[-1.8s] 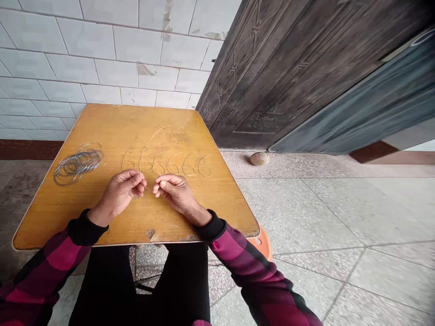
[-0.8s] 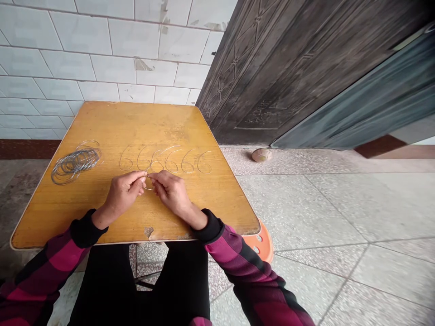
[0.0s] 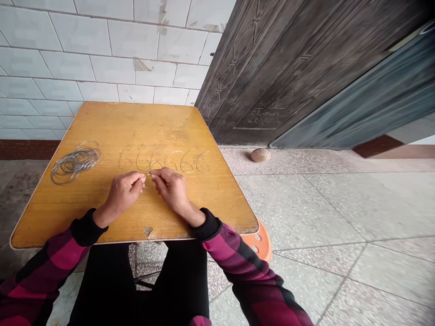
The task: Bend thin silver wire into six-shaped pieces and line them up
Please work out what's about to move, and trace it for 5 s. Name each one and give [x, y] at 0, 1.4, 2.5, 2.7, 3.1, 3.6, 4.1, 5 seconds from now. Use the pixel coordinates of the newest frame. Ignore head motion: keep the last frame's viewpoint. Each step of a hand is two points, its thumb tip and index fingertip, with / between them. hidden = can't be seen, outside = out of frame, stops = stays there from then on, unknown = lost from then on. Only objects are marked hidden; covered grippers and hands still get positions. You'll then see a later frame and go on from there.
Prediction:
thin silver wire piece: [150, 165] [115, 169] [113, 166] [117, 162] [113, 162] [114, 161] [129, 152] [138, 137]
left hand: [144, 182]/[146, 184] [119, 181]/[117, 178] [115, 177]/[112, 172] [117, 164]/[114, 161] [115, 163]/[111, 162] [114, 162]/[112, 160] [130, 153]/[128, 151] [132, 130]/[128, 128]
right hand: [153, 175]/[147, 176] [154, 180]/[153, 184] [158, 176]/[157, 180] [158, 177]/[157, 181] [158, 178]/[157, 184] [159, 177]/[156, 179] [158, 179]/[155, 182] [158, 180]/[155, 183]

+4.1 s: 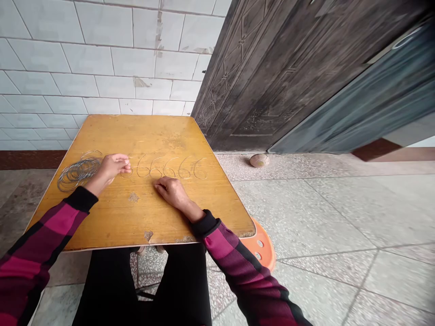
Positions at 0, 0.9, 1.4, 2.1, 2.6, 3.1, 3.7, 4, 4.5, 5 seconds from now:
thin silver wire piece: [130, 160] [140, 147] stops
thin silver wire piece: hidden hidden hidden hidden [94, 158] [91, 154] [93, 148] [90, 147] [143, 188] [167, 192]
left hand: [131, 161]/[129, 159] [133, 140]/[130, 139] [82, 162]/[86, 160] [88, 158]/[89, 162] [90, 160]/[91, 164] [84, 152]/[88, 153] [81, 137]/[87, 138] [80, 134]/[86, 137] [142, 184]/[139, 190] [148, 190]/[154, 190]
right hand: [157, 186]/[155, 188] [157, 187]/[155, 190] [157, 186]/[156, 190] [157, 187]/[155, 190] [101, 171]/[99, 170] unknown

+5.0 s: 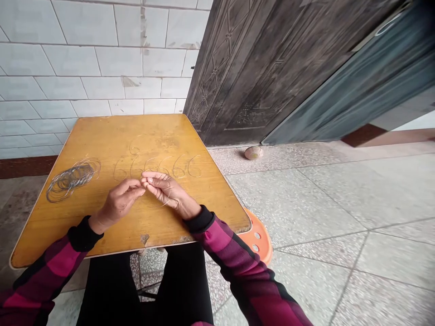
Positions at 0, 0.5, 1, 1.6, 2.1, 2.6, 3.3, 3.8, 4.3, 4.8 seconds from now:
thin silver wire piece: [160, 195] [136, 190] [141, 186] [143, 182] [141, 180] [144, 184] [156, 179] [157, 170] [146, 186] [147, 186]
left hand: [141, 194]/[147, 194] [120, 175]/[123, 179] [142, 191]/[141, 198] [144, 194]/[144, 198] [145, 197]/[144, 202] [144, 196]/[144, 203] [148, 202]/[146, 208] [147, 199]/[145, 205] stops
right hand: [146, 179]/[145, 174] [151, 179]/[145, 182] [143, 183]/[140, 181] [143, 182]/[141, 184] [142, 183]/[143, 185] [145, 181]/[147, 181] [161, 167]/[164, 167] [174, 154]/[176, 154] [152, 175]/[149, 170] [152, 173]/[150, 170]

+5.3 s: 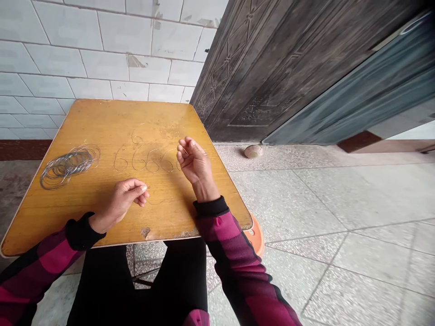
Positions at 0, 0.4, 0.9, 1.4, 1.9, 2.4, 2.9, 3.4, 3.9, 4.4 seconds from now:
thin silver wire piece: [162, 163] [122, 152] [112, 148] [132, 158] [132, 157] [132, 158] [126, 155] stops
left hand: [149, 188]/[146, 193] [131, 170]/[129, 172] [124, 164]/[123, 166] [132, 169]/[133, 170] [134, 171]/[136, 171] [135, 170]/[136, 174] [130, 167]/[131, 171] stops
right hand: [186, 141]/[184, 140] [143, 180]/[143, 173] [143, 175]/[140, 169] [146, 175]/[135, 163] [146, 174]/[134, 165] [144, 168]/[136, 167] [138, 167]/[139, 165] [137, 171]/[140, 170] stops

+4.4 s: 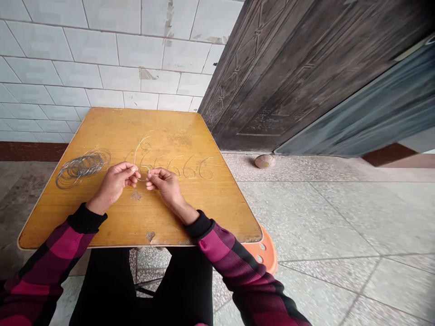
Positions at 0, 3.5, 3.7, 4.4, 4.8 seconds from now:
thin silver wire piece: [135, 158] [161, 144] stops
right hand: [146, 174]/[148, 175] [147, 189]/[145, 192] [147, 188]/[145, 192] [122, 172]/[120, 172] [87, 147]/[81, 142]

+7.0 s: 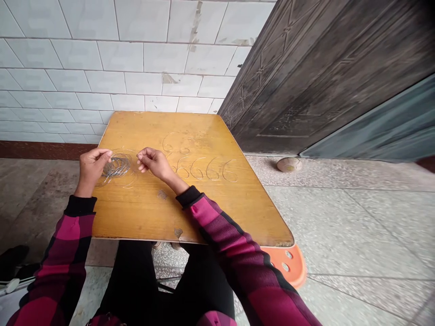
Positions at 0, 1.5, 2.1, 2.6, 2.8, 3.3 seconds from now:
thin silver wire piece: [124, 151] [171, 179] [165, 189] [167, 198] [171, 191] [176, 185]
right hand: [135, 155]/[139, 158] [175, 177]/[173, 174] [165, 183]/[164, 180] [182, 171]/[179, 170] [190, 165]/[187, 165] [208, 158]/[205, 158]

